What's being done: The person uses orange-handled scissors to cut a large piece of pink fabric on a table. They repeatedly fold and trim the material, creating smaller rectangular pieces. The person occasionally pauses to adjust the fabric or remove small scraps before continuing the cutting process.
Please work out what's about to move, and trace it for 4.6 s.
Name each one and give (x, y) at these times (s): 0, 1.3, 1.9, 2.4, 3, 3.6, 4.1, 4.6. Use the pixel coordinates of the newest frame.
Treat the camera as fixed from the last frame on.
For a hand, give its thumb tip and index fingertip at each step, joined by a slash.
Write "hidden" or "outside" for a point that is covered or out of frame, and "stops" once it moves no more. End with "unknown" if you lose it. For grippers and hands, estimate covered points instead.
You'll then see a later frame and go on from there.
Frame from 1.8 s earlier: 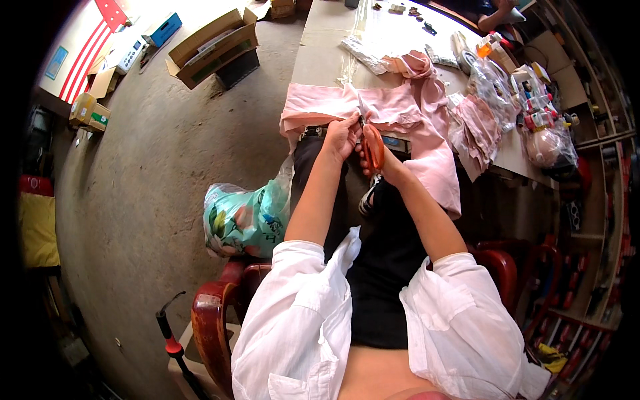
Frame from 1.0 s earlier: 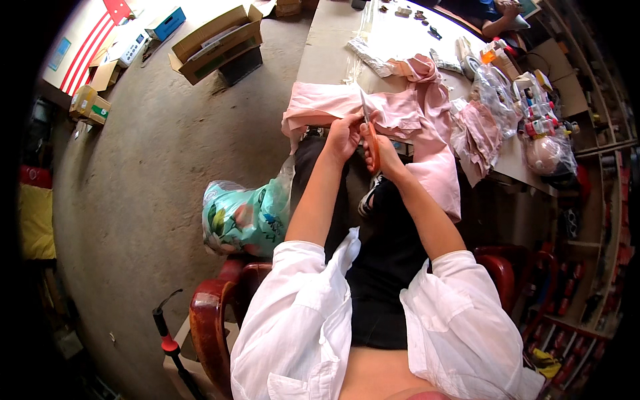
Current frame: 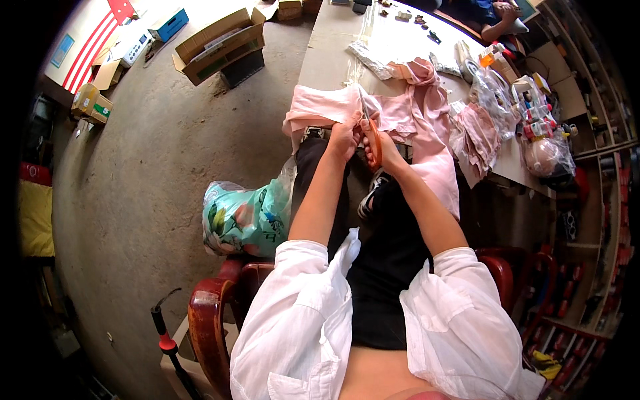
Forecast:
orange-handled scissors: (372, 134) (375, 120) (378, 106) (393, 91) (384, 100) (510, 137) (526, 150) (465, 112)
small rectangular pink fabric piece: hidden hidden (383, 126) (382, 120) (377, 108) (481, 122) (514, 148) (480, 132)
left hand: (356, 111)/(366, 112) (355, 114)/(361, 110) (357, 114)/(359, 111) (354, 115)/(362, 112) (359, 117)/(367, 114) (349, 115)/(359, 109) (338, 114)/(348, 108) (340, 114)/(351, 108)
right hand: (366, 121)/(366, 143) (378, 111)/(367, 138) (371, 85)/(371, 108) (372, 83)/(381, 101) (372, 102)/(374, 108) (505, 122)/(503, 116) (520, 136)/(522, 135) (450, 109)/(456, 114)

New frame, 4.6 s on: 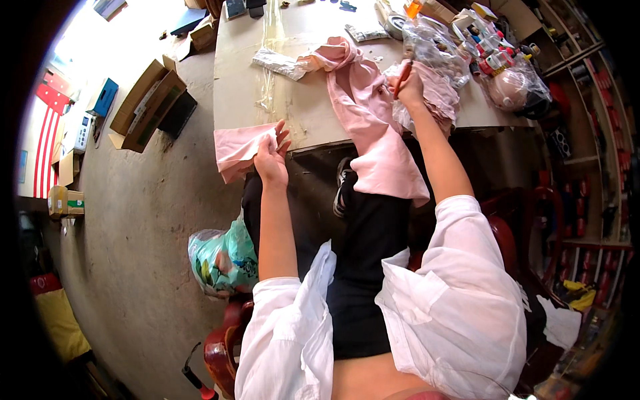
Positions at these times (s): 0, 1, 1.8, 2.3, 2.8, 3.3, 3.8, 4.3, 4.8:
orange-handled scissors: (404, 74) (392, 73) (286, 127) (257, 74) (220, 21) (209, 74) (212, 68) (327, 47) (380, 48)
long pink fabric sleeve: (243, 146) (242, 146) (241, 152) (231, 137) (209, 123) (185, 136) (197, 132) (194, 65) (291, 87)
left hand: (265, 137)/(276, 125) (268, 135)/(278, 123) (278, 142)/(289, 143) (238, 144)/(255, 130) (211, 170)/(233, 151) (244, 135)/(178, 146) (238, 142)/(203, 148) (181, 107)/(176, 104) (259, 114)/(257, 102)
right hand: (385, 78)/(395, 80) (382, 88)/(390, 84) (272, 136)/(283, 137) (245, 89)/(261, 81) (208, 51)/(216, 49) (171, 93)/(181, 88) (170, 67)/(174, 69) outside (362, 49)/(364, 41)

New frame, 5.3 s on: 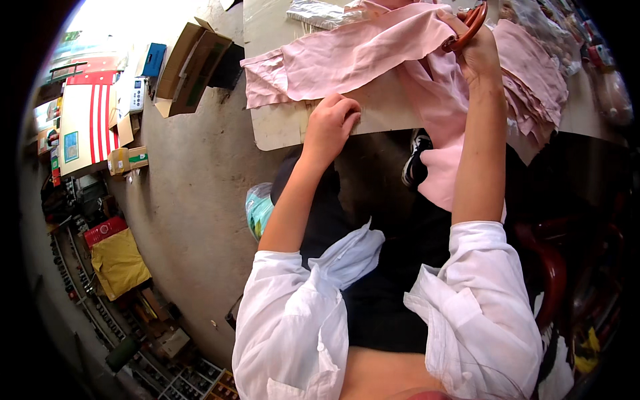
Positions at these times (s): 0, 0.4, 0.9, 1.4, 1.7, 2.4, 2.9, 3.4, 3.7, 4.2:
orange-handled scissors: (472, 23) (475, 18) (480, 15) (481, 17) (481, 18) (481, 18) (481, 18) (481, 12) (484, 10) (476, 10)
tiny dark scrap: hidden (356, 79) (355, 83) (362, 85) (368, 88) (372, 89) (370, 90) hidden hidden hidden
left hand: (357, 115)/(355, 109) (358, 82)/(357, 82) (348, 83)/(352, 84) (356, 85)/(352, 91) (364, 88)/(355, 91) (371, 91)/(359, 91) (370, 91)/(358, 91) (401, 92)/(396, 91) (393, 122)/(421, 123) (333, 395)/outside

